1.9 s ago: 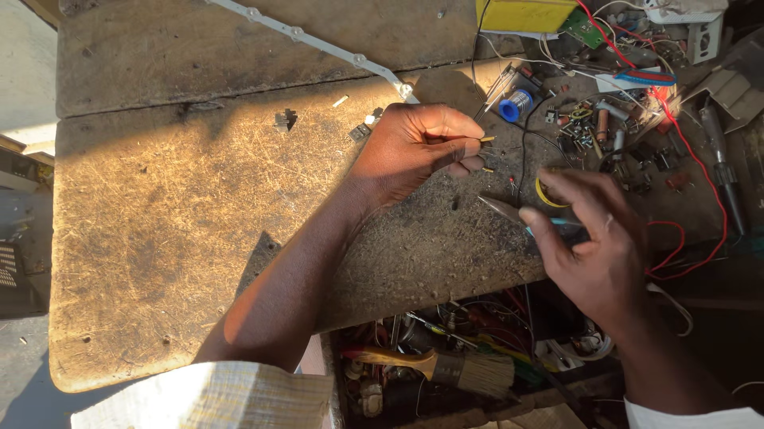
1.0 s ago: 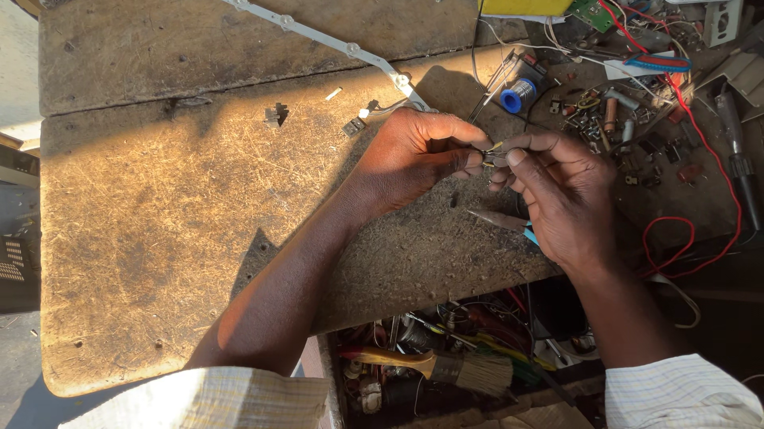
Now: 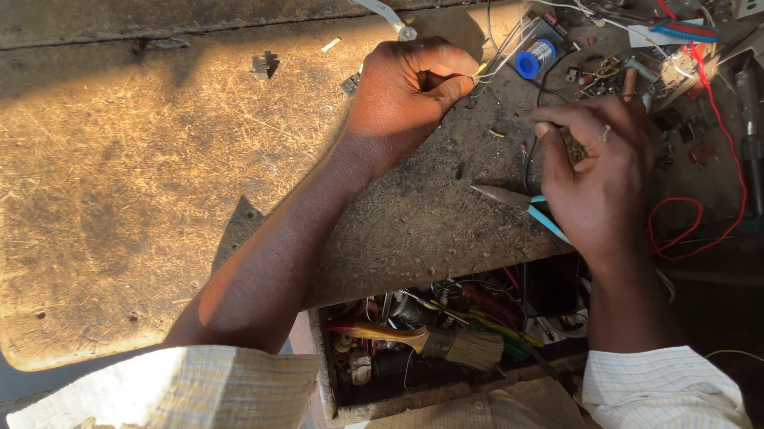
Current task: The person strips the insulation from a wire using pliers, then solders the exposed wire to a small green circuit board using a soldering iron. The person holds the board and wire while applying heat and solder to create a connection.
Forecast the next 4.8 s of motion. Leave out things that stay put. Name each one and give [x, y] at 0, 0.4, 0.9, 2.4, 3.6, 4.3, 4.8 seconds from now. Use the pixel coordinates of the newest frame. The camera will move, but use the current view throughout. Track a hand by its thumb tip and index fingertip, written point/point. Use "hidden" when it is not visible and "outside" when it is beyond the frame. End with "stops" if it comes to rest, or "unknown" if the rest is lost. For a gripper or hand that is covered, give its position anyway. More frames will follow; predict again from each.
small component with yellow-sleeved leads: [476, 74] [455, 61] [429, 123] [548, 160] [542, 187] [531, 193] [521, 202]
short yellow insulation sleeve: [497, 133] [487, 128] [504, 131] [523, 156] [512, 165] [511, 166] [508, 171]
left hand: [471, 83]/[474, 78] [449, 69]/[450, 65] [424, 130]/[425, 125] [528, 174]/[541, 160] [526, 195]/[541, 191] [520, 205]/[527, 197] [511, 213]/[515, 205]
right hand: [548, 134]/[544, 127] [486, 131]/[487, 116] [477, 170]/[486, 161] [573, 176]/[571, 160] [552, 193]/[572, 159] [538, 198]/[567, 173] [526, 209]/[560, 178]

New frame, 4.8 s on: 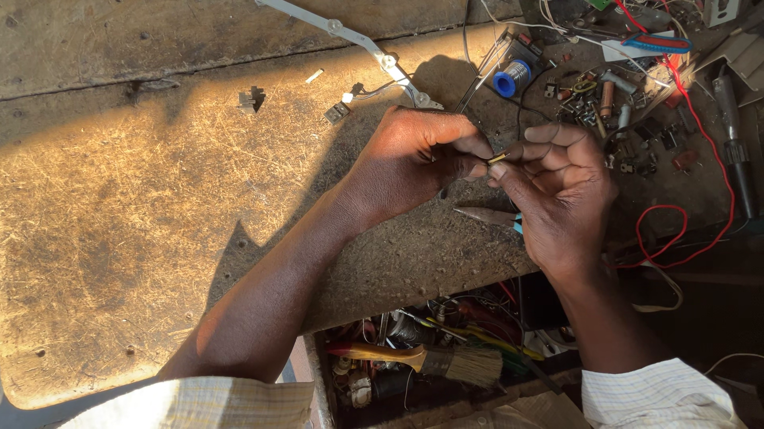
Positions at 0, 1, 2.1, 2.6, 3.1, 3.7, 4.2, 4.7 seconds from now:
small component with yellow-sleeved leads: [492, 160] [473, 166] [384, 117] [405, 149] [449, 159] [472, 153] [477, 158] [477, 163]
short yellow insulation sleeve: [498, 158] [477, 169] [389, 120] [409, 153] [455, 163] [477, 156] [482, 160] [483, 165]
short yellow insulation sleeve: hidden hidden hidden [446, 181] [476, 172] [493, 160] [486, 166] [480, 169]
left hand: [482, 169]/[485, 160] [459, 169]/[470, 145] [378, 126]/[376, 104] [398, 160]/[400, 134] [434, 172]/[445, 152] [452, 161]/[466, 147] [456, 168]/[469, 151] [458, 178]/[465, 166]
right hand: [499, 168]/[528, 135] [488, 176]/[507, 146] [367, 190]/[369, 180] [453, 194]/[463, 164] [486, 179]/[487, 162] [502, 171]/[499, 156] [497, 174]/[495, 159] [489, 176]/[486, 163]

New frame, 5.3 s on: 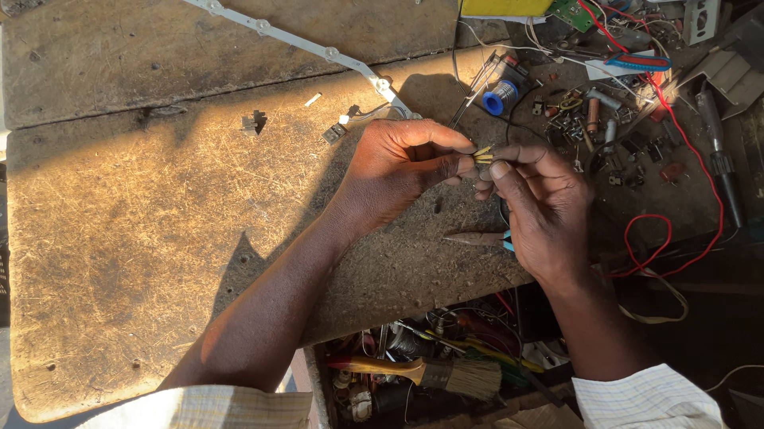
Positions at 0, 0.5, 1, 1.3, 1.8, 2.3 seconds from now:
small component with yellow-sleeved leads: [480, 156] [480, 159] [472, 157] [459, 149] [442, 155] [440, 162]
left hand: [462, 165]/[471, 152] [465, 169]/[473, 153] [459, 167]/[469, 154] [452, 158]/[464, 141] [436, 162]/[445, 148] [436, 172]/[440, 157]
right hand: [499, 169]/[494, 155] [492, 169]/[489, 160] [498, 165]/[490, 148] [546, 151]/[555, 126] [535, 202]/[569, 167] [510, 212]/[542, 174]

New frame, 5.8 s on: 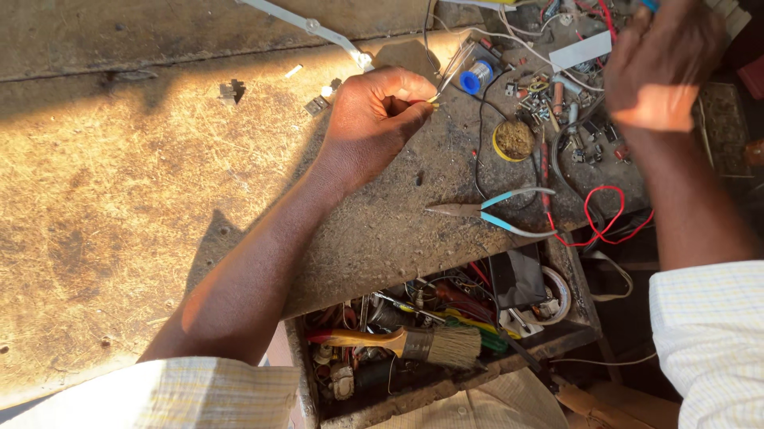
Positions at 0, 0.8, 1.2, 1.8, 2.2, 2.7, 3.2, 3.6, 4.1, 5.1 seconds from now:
small component with yellow-sleeved leads: [432, 102] [445, 98] [461, 105] [476, 119] [477, 120] [461, 81] [455, 81] stops
wire cutters with blue and red handles: hidden [439, 232] [535, 187] [533, 130] [534, 129] [535, 111] [491, 120] stops
left hand: [429, 109]/[433, 101] [436, 107]/[441, 91] [450, 113]/[460, 98] [461, 125]/[471, 113] [462, 125]/[473, 111] [446, 84]/[460, 73] [436, 86]/[451, 72] [435, 89]/[449, 77] stops

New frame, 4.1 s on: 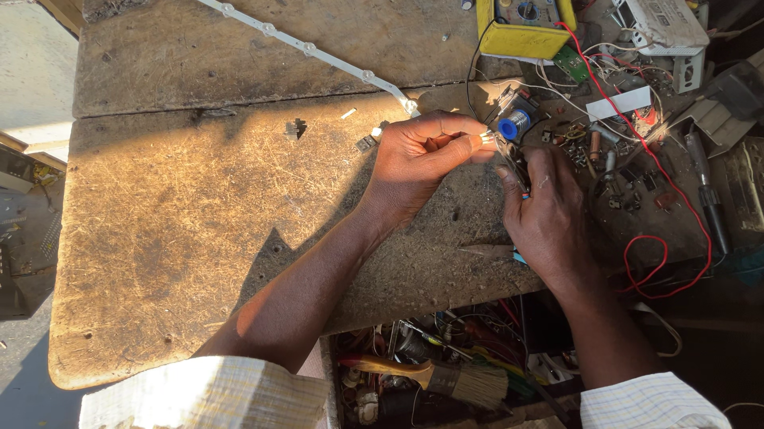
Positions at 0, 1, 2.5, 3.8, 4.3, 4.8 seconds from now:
small component with yellow-sleeved leads: [486, 137] [487, 140] [482, 138] [483, 137] [473, 144] [478, 160]
wire cutters with blue and red handles: [518, 172] [521, 172] [516, 172] [522, 170] [599, 146] [583, 140]
left hand: [467, 142]/[480, 130] [468, 143]/[484, 133] [465, 142]/[480, 129] [465, 142]/[482, 132] [464, 147]/[473, 137] [468, 162]/[476, 156]
right hand: [501, 172]/[521, 151] [507, 169]/[525, 162] [506, 174]/[517, 156] [509, 168]/[527, 162] [575, 141]/[611, 117] [529, 203]/[571, 173]

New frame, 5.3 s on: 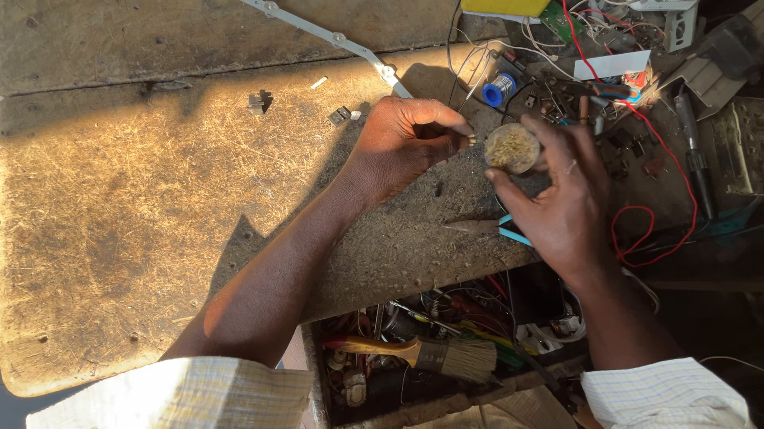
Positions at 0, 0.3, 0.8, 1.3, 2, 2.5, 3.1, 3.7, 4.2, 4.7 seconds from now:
small component with yellow-sleeved leads: [470, 139] [472, 143] [471, 143] [458, 138] [450, 141] stops
round yellow flux tin: [511, 148] [491, 153] [524, 141] [591, 182] stops
soldering iron with black handle: [696, 157] [696, 157] [696, 157] [696, 157] [722, 157] [747, 162] [586, 152] [590, 151] [583, 153] [605, 150]
left hand: [460, 145]/[468, 137] [464, 152]/[468, 140] [463, 148]/[464, 141] [454, 140]/[455, 137] [447, 139]/[449, 137] stops
right hand: [498, 176]/[527, 120] [476, 178]/[500, 118] [505, 169]/[542, 116] [602, 201]/[642, 175] [733, 200]/[749, 186] outside [616, 157]/[627, 142] [619, 156]/[633, 140] [612, 157]/[623, 143] [637, 161]/[650, 147]

